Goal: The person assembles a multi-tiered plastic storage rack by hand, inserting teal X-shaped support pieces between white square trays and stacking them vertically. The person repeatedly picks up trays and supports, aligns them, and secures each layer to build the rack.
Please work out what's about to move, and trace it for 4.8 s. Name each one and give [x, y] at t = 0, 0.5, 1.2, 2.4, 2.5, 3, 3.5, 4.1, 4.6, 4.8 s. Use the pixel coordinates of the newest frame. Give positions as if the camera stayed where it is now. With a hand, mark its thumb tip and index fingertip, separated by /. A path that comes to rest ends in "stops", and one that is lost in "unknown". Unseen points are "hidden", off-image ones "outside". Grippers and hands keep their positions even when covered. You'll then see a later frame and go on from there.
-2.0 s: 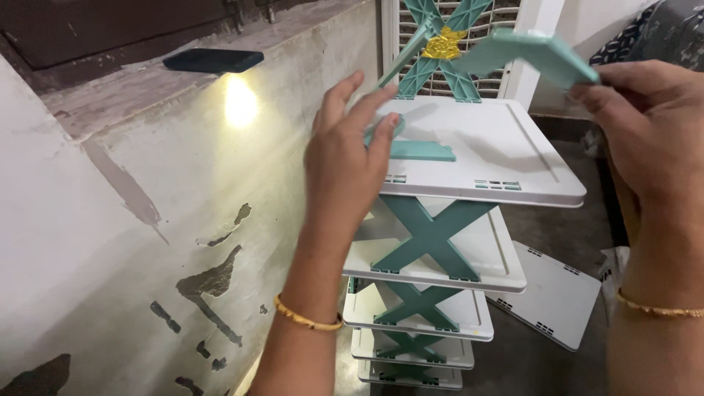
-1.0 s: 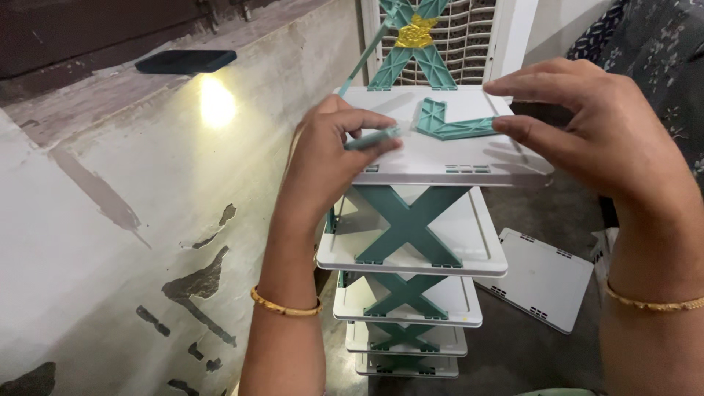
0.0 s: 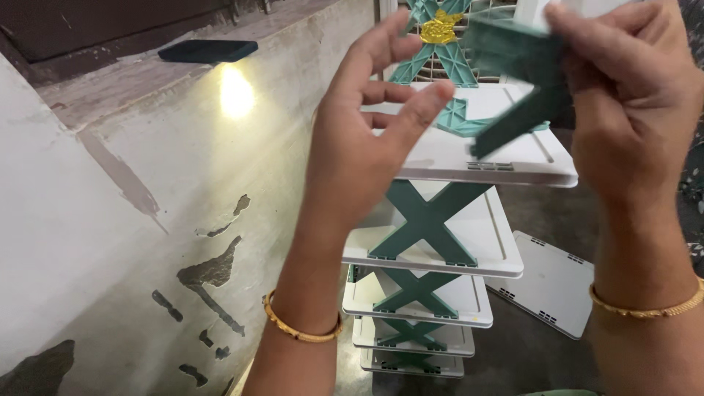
teal V-shaped support piece: [526, 75] [432, 61] [462, 86] [439, 118] [438, 118] [440, 127] [437, 112] [438, 116] [437, 142] [440, 120]
left hand: [450, 97]/[405, 20] [408, 77]/[401, 62] [407, 98]/[393, 57] [390, 142]/[394, 129] [390, 144]/[395, 132] [388, 153]/[391, 145] [392, 142]/[389, 132] [393, 144]/[390, 136] [387, 156]/[390, 148] [392, 150]/[390, 139]
right hand: [572, 47]/[549, 25] [474, 102]/[509, 35] [489, 95]/[472, 81] [492, 144]/[493, 137] [493, 144]/[494, 135] [493, 153]/[501, 140] [481, 137]/[488, 134] [478, 140]/[486, 139] [485, 155]/[496, 143] [481, 146]/[488, 141]

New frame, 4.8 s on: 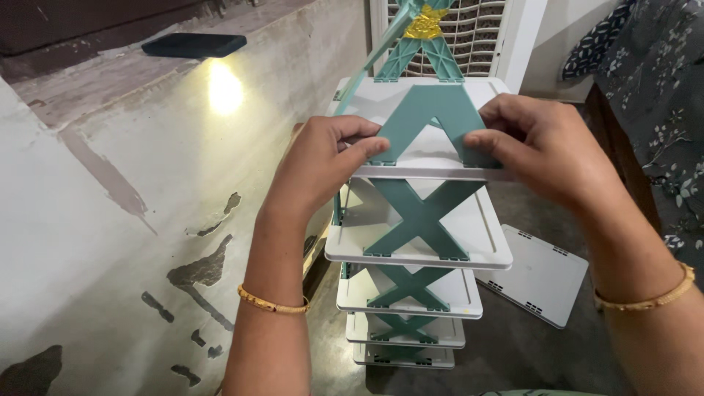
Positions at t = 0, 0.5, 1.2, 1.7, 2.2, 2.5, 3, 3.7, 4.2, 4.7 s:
teal V-shaped support piece: [445, 108] [445, 108] [485, 117] [555, 54] [497, 60] [488, 54] [441, 39] [677, 150] [628, 236] [493, 292]
teal V-shaped support piece: [433, 114] [432, 139] [443, 118] stops
left hand: [384, 146]/[381, 134] [375, 157]/[376, 147] [387, 117]/[367, 75] [423, 114]/[408, 74] [441, 111]/[412, 33] [459, 96]/[431, 30] [412, 69]/[400, 65] [621, 167]/[608, 152] [592, 257]/[593, 243] [476, 286]/[474, 295]
right hand: [473, 140]/[480, 136] [476, 153]/[487, 143] [498, 119]/[500, 89] [578, 73]/[582, 48] [526, 73]/[527, 62] [518, 86]/[511, 63] [539, 72]/[554, 1] [625, 153]/[613, 150] [558, 271]/[553, 270] [545, 334]/[557, 330]

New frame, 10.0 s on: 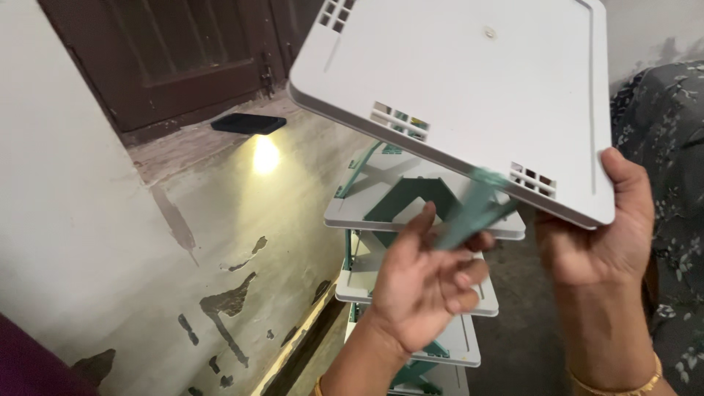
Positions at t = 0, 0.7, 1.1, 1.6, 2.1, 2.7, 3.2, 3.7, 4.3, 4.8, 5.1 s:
teal V-shaped support piece: [475, 209] [434, 220] [414, 203] [407, 214] [404, 216] [380, 203] [362, 185] [356, 167] [339, 152] [340, 142] [316, 157]
white square plastic tray: [473, 72] [535, 60] [452, 70] [428, 84] [428, 86] [435, 95] [440, 91] [461, 101] [474, 103] [518, 109] [472, 127]
left hand: [426, 214]/[477, 217] [425, 224]/[443, 214] [442, 217]/[459, 204] [428, 226]/[443, 208] [424, 225]/[436, 205] [412, 213]/[399, 184] [412, 219]/[410, 192] [390, 211]/[412, 189] [383, 205]/[323, 176] [370, 211]/[335, 171] [335, 223]/[318, 181]
right hand: [615, 153]/[586, 138] [628, 154]/[599, 143] [595, 164]/[562, 156] [582, 170]/[549, 165] [580, 177]/[544, 171] [524, 192]/[516, 184] [513, 198]/[498, 193] [487, 216]/[482, 197] [465, 227]/[453, 207] [454, 232]/[437, 226] [415, 241]/[403, 234]

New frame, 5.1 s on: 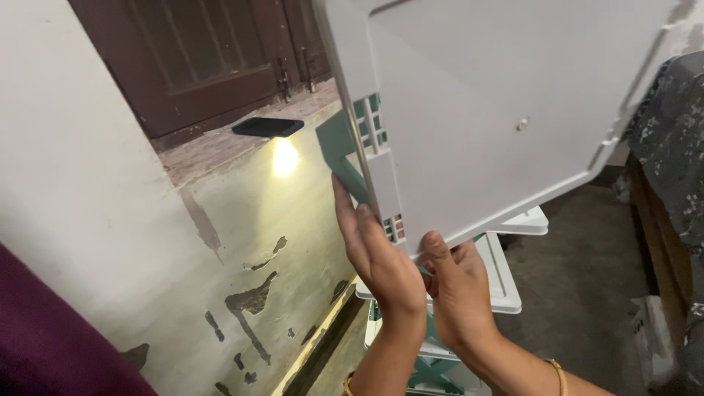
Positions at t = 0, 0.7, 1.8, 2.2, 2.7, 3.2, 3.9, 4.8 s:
teal V-shaped support piece: [339, 148] hidden [345, 281] [363, 283] [337, 315] [253, 377] outside outside
white square plastic tray: [489, 116] [389, 145] [325, 367] [332, 355] [280, 278] [216, 326] [230, 348] [238, 344]
left hand: [357, 210]/[340, 172] [222, 217]/[229, 184] [301, 283]/[307, 274] [310, 269]/[309, 265] [273, 284]/[279, 260] [140, 385]/[186, 364] outside outside/[165, 371]
right hand: [436, 231]/[423, 227] [413, 335]/[404, 316] [361, 292]/[362, 310] [360, 346]/[367, 304] [325, 352]/[335, 330] outside/[261, 391] outside outside

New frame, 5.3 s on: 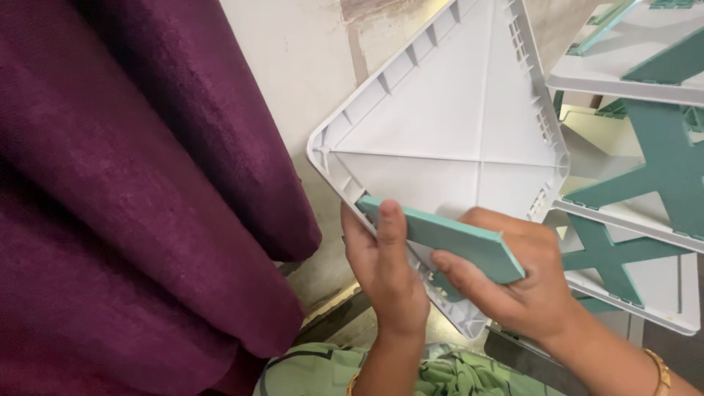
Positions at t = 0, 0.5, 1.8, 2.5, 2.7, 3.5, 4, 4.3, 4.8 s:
teal V-shaped support piece: [462, 244] [466, 242] [479, 263] [467, 248] [473, 269] [615, 186] outside outside outside
white square plastic tray: [451, 160] [450, 162] [459, 174] [455, 162] [461, 169] [506, 177] [656, 129] outside outside
left hand: [386, 206]/[376, 172] [386, 213]/[379, 173] [410, 253]/[411, 206] [344, 245]/[386, 190] [354, 244]/[402, 202] [492, 265]/[431, 152] [450, 161]/[454, 150] outside outside
right hand: [447, 257]/[446, 246] [476, 251]/[470, 221] [507, 268]/[508, 243] [477, 248]/[479, 222] [474, 269]/[490, 242] [658, 162]/[632, 136] outside outside unknown

